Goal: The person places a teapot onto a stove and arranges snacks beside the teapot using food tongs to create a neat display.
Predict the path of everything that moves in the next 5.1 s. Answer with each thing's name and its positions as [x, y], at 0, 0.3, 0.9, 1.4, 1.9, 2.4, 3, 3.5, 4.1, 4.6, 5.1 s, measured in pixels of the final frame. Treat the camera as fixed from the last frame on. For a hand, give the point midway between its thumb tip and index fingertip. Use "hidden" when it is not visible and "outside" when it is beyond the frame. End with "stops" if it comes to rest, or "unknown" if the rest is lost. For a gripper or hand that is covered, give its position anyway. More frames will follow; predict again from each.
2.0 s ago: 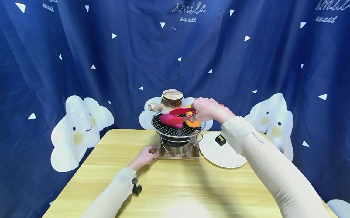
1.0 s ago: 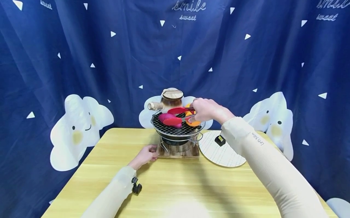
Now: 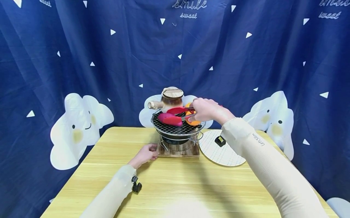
red-tipped metal food tongs: [185, 114] [185, 115] [185, 114] [187, 112] [197, 109] [216, 111] [234, 121] [244, 131] [251, 138] [254, 142] [254, 146]
right hand: [190, 118] [190, 119] [189, 118] [191, 116] [202, 111] [221, 114] [240, 124] [248, 135] [254, 143] [256, 148] [256, 152]

